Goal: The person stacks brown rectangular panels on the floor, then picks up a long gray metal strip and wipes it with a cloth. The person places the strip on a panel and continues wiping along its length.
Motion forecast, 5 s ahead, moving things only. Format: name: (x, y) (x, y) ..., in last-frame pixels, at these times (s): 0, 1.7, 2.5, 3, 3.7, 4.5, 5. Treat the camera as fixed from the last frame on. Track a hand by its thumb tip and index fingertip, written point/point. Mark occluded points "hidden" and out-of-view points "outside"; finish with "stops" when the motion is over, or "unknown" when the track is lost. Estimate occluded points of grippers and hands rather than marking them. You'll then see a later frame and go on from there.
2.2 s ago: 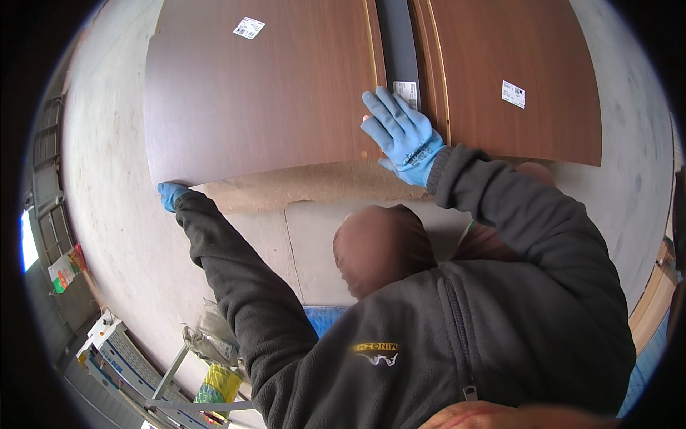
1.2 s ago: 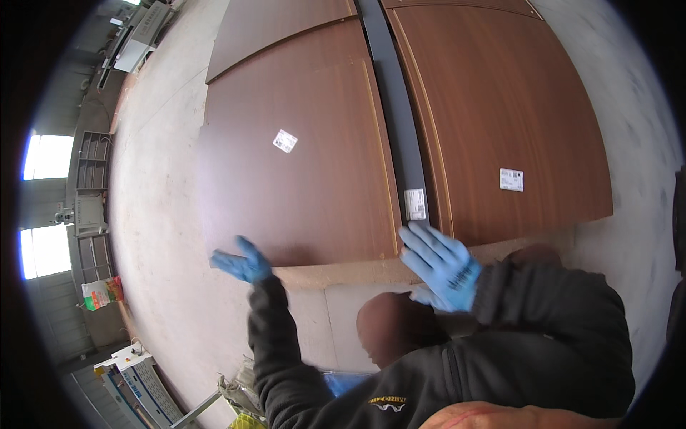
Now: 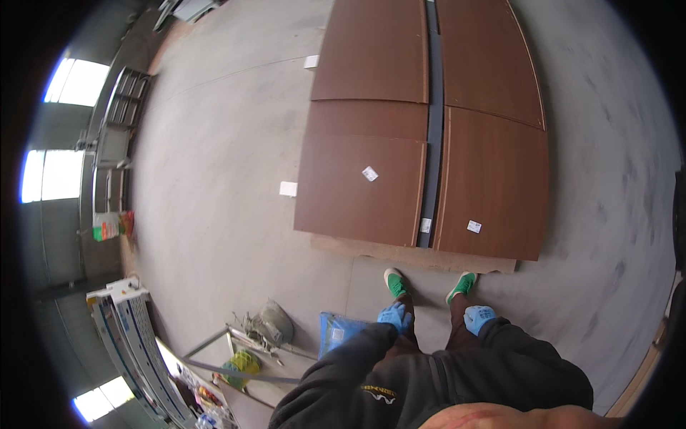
left hand: (410, 314)/(404, 306) (452, 405)/(455, 399) outside outside outside outside outside
right hand: (464, 316)/(467, 318) (392, 392)/(392, 381) outside outside outside outside outside

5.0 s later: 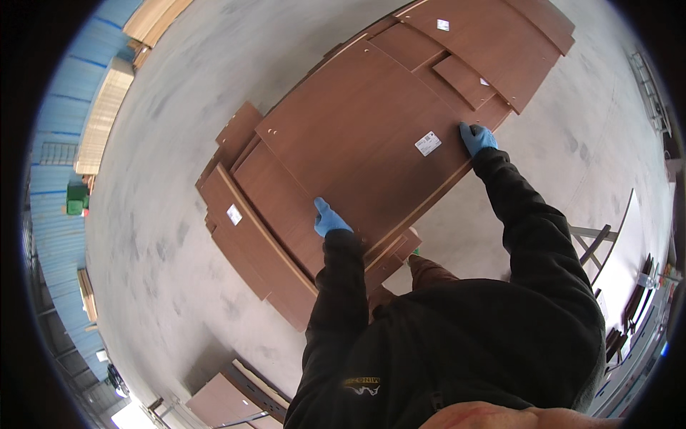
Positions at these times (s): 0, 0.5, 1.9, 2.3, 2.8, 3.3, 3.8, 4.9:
wide brown panel with a label and corner holes: (364, 145) (390, 123) (398, 116) stops
long narrow brown panel with a groove: (257, 252) (257, 252) (261, 252) (278, 254) (279, 260) (272, 273) (258, 277) (249, 278)
left hand: (315, 198)/(329, 202) (342, 170)/(351, 179) (317, 276)/(309, 271) (312, 314)/(321, 322) (308, 314)/(325, 315) (304, 319)/(325, 316) (301, 330)/(321, 325) (301, 330)/(311, 320)
right hand: (461, 123)/(469, 135) (475, 112)/(481, 124) (376, 262)/(372, 246) (353, 275)/(347, 261) (342, 280)/(335, 266) (295, 268)/(303, 267) (286, 279)/(296, 273) (293, 292)/(303, 296)

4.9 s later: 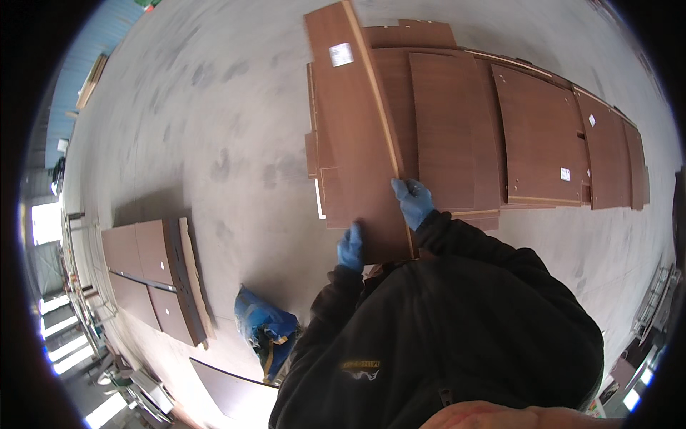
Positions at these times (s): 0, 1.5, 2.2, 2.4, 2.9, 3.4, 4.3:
long narrow brown panel with a groove: (359, 134) (379, 136) (386, 140) (374, 143) (372, 111) hidden hidden
left hand: (352, 224)/(360, 223) (370, 177)/(376, 188) (368, 177)/(367, 191) (362, 175)/(359, 184) (374, 157)/(359, 164) (515, 222)/(501, 220) (577, 322)/(575, 316)
right hand: (393, 180)/(393, 192) (452, 185)/(466, 171) (458, 194)/(477, 181) (468, 205)/(487, 197) (503, 250)/(513, 247) (512, 322)/(514, 321) (522, 381)/(517, 386)

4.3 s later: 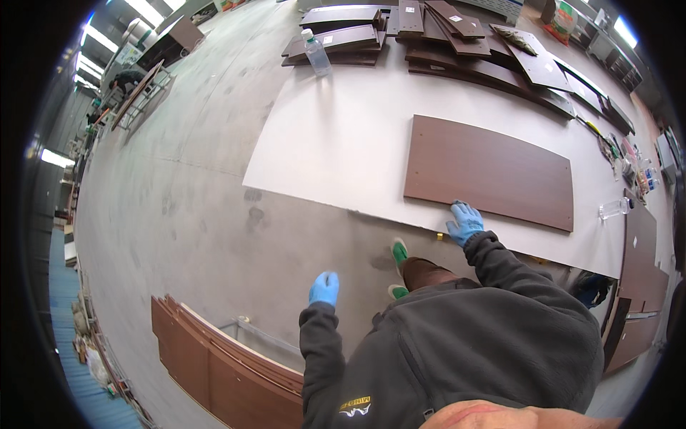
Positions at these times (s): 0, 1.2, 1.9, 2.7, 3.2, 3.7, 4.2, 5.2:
clear plastic bottle with a white cap: (317, 54) (316, 54) (345, 57) (391, 48) stops
pair of small narrow brown panels: (338, 39) (338, 39) (338, 39) (338, 39) (338, 39) (337, 45) (333, 48) (320, 78)
left hand: (333, 275)/(331, 275) (324, 57)/(304, 47) (354, 62)/(349, 51) (402, 56)/(395, 38) (333, 50)/(345, 63) (327, 51)/(337, 56) (321, 52)/(328, 55) (302, 82)/(308, 85)
right hand: (449, 222)/(453, 209) (396, 167)/(411, 169) (401, 164)/(410, 172) (402, 164)/(410, 172) (404, 165)/(412, 173) (407, 167)/(415, 175) (408, 166)/(416, 175) (357, 89)/(365, 92)

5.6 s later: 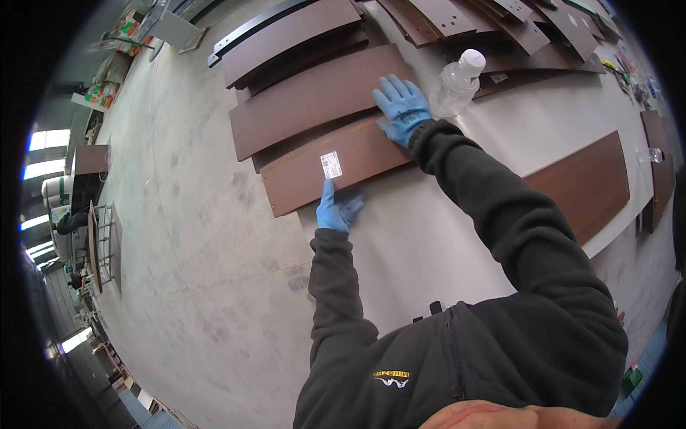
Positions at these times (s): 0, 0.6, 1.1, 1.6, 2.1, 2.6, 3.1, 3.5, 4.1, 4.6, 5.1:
pair of small narrow brown panels: (341, 166) (310, 153) (310, 153) (310, 153) (310, 153) (310, 153) (310, 153) hidden hidden hidden hidden
narrow brown grooved panel with an end label: (322, 102) (319, 101) (260, 112) (442, 276) (513, 309) (595, 300) (644, 277) (650, 274) (667, 252) (670, 239) (675, 219)
left hand: (329, 182)/(344, 183) (358, 194)/(371, 201) (359, 190)/(371, 195) (376, 256)/(402, 226) (456, 277)/(474, 255) (584, 281)/(585, 266) (639, 249)/(638, 252) (651, 266)/(647, 271) (665, 242)/(662, 247) (666, 230)/(664, 234) (667, 210)/(667, 212)
right hand: (383, 120)/(377, 92) (359, 97)/(346, 79) (323, 94)/(325, 83) (498, 243)/(489, 236) (558, 266)/(552, 263) (602, 327)/(599, 317) (624, 325)/(622, 309) (625, 323)/(623, 317) (658, 289)/(655, 285) (665, 269)/(663, 266) (674, 241)/(672, 238)

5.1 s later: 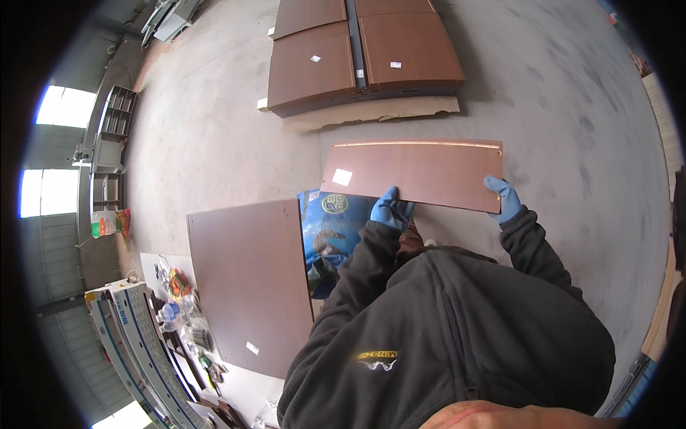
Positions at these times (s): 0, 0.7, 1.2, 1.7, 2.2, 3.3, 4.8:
narrow brown grooved panel with an end label: (415, 174) (345, 59) (322, 45) (313, 42) (315, 38) (309, 40) (309, 41)
left hand: (391, 188)/(398, 186) (331, 74)/(339, 72) (313, 51)/(316, 51) (306, 44)/(307, 44) (307, 46)/(309, 49) (313, 67)/(299, 64) (312, 67)/(299, 65)
right hand: (489, 179)/(476, 173) (417, 52)/(408, 62) (396, 109)/(403, 113) (368, 109)/(372, 104) (369, 108)/(371, 104) (323, 45)/(323, 39) (316, 43)/(317, 35)

